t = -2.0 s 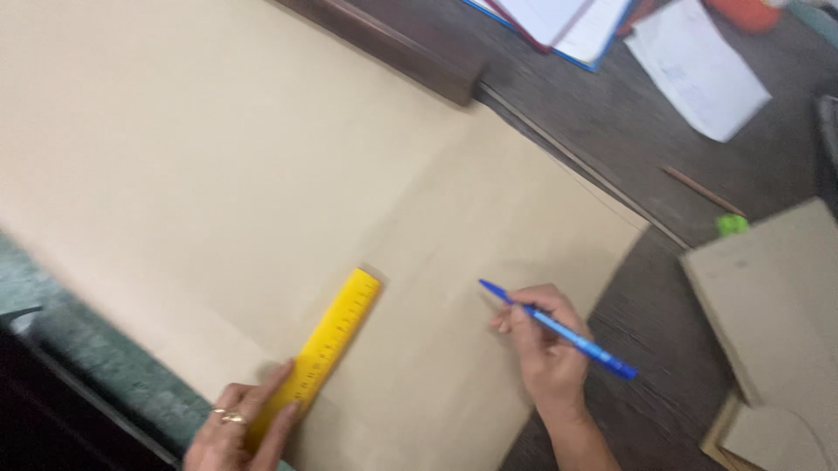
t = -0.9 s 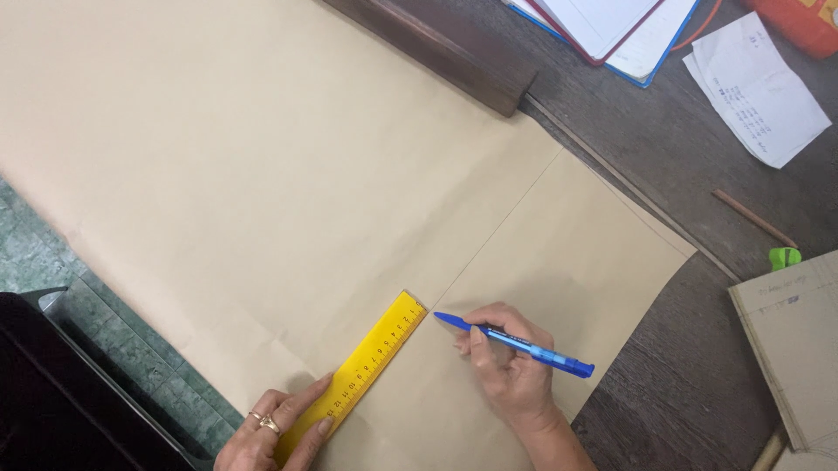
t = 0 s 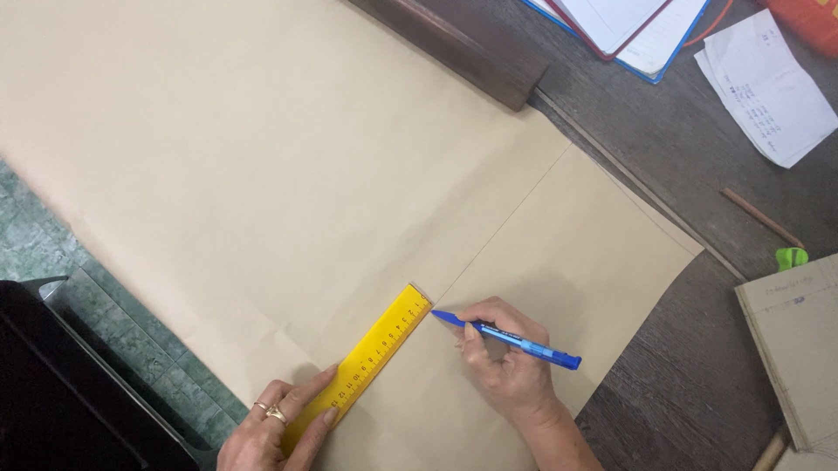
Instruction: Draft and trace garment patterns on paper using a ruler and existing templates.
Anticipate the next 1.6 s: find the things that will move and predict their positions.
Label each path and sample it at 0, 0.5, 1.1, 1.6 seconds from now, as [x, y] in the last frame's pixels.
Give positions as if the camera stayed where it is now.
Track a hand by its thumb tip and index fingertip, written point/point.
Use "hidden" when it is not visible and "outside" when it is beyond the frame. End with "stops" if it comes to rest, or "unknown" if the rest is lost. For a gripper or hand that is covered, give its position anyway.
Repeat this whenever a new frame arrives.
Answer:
right hand: [465, 327]/[458, 322] [467, 333]/[461, 330] [458, 336]/[453, 329] [453, 341]/[445, 333]

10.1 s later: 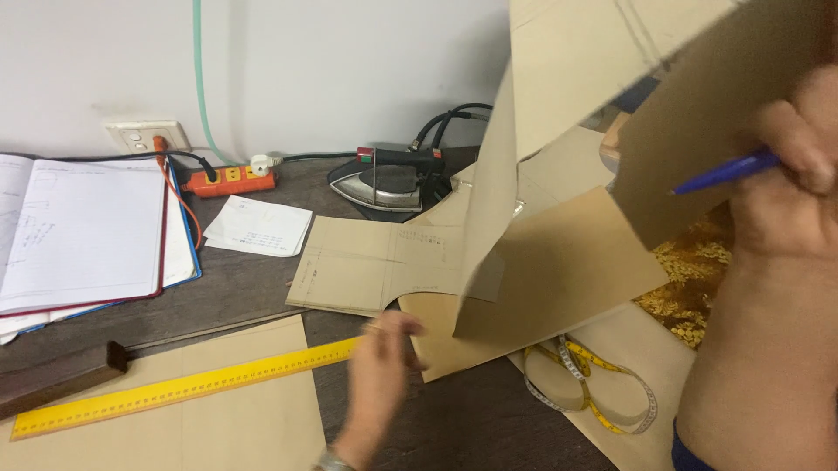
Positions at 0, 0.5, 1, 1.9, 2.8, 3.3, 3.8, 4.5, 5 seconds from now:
blue pen: [718, 162] [602, 100] [466, 313] [408, 404] [400, 414] [403, 411] [408, 403] [397, 406] [397, 407]
long paper garment template: [535, 167] [363, 208] [180, 274] [173, 464] [204, 433] [210, 423] stops
left hand: [401, 320]/[425, 329] [338, 296]/[349, 297] outside outside outside/[261, 419] [255, 462]/[268, 411] [254, 465]/[265, 414] outside/[265, 414] outside/[266, 413]

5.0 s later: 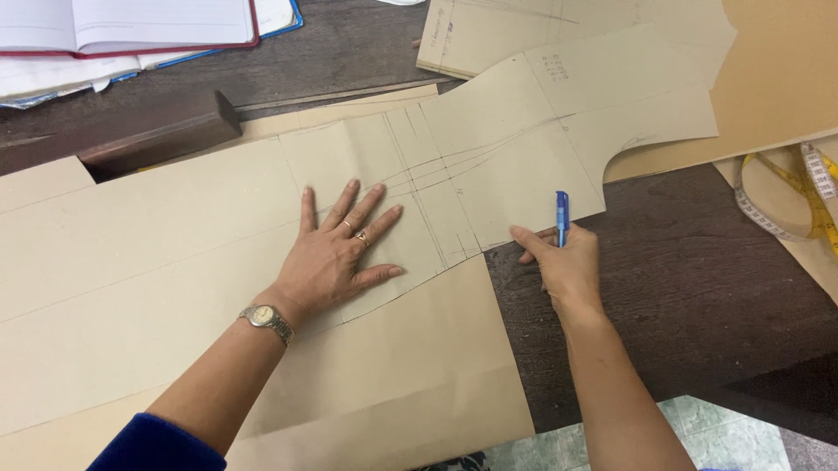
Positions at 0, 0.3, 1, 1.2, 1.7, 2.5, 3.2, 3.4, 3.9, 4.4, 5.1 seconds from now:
left hand: [404, 271]/[403, 209] [399, 274]/[400, 212] [415, 304]/[426, 258] [398, 317]/[428, 265] [388, 302]/[422, 269] [388, 303]/[423, 271] [383, 303]/[421, 279] [388, 293]/[418, 276] [414, 281]/[455, 259] [416, 275]/[463, 255] [422, 271]/[470, 252]

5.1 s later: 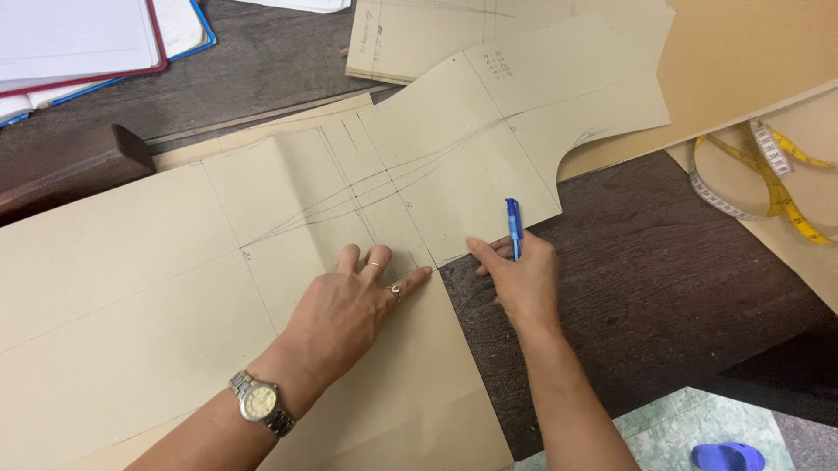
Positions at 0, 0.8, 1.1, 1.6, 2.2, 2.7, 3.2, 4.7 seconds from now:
blue pen: [515, 230] [437, 242] [436, 242] [397, 251] [397, 248] stops
left hand: [370, 300]/[422, 273] [380, 295]/[412, 278] [290, 261]/[302, 254] [70, 278]/[26, 228] [38, 250]/[11, 239] [282, 347]/[302, 320] [258, 385]/[285, 355] [245, 397]/[261, 375]
right hand: [470, 243]/[486, 255] [419, 248]/[409, 232] [412, 256]/[402, 237] [345, 296]/[390, 250] [340, 305]/[392, 249] stops

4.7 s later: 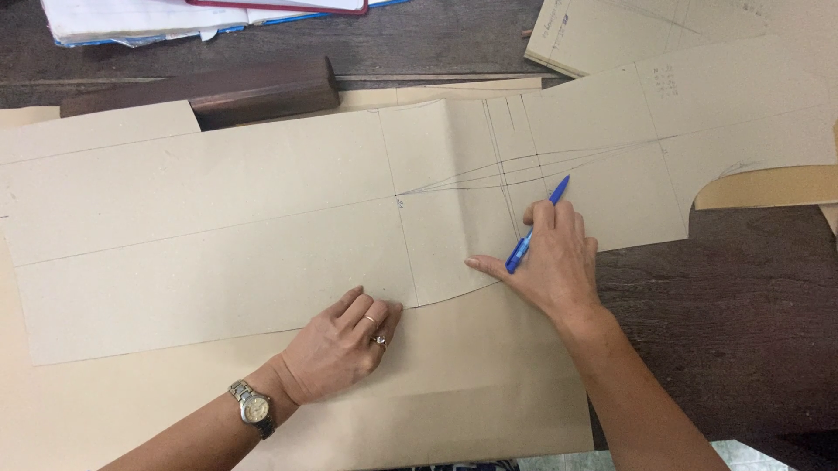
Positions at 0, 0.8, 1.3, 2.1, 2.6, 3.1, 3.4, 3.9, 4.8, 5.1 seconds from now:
blue pen: [537, 225] [534, 225] [577, 244] [608, 251] [653, 293] [487, 330] [477, 330] [519, 315] [496, 317] [609, 278]
left hand: [379, 321]/[393, 307] [407, 283]/[439, 284] [406, 294]/[496, 282] [438, 256]/[526, 266] [451, 229]/[534, 265] [460, 253]/[532, 263] [460, 250]/[531, 263] [457, 244]/[531, 262] stops
right hand: [469, 262]/[528, 225] [469, 268]/[525, 224] [558, 242]/[551, 233] [591, 238]/[579, 234] [634, 274]/[601, 269] [462, 326]/[460, 318] [452, 325]/[451, 316] [493, 310]/[493, 301] [478, 311]/[475, 307] [575, 275]/[570, 270]

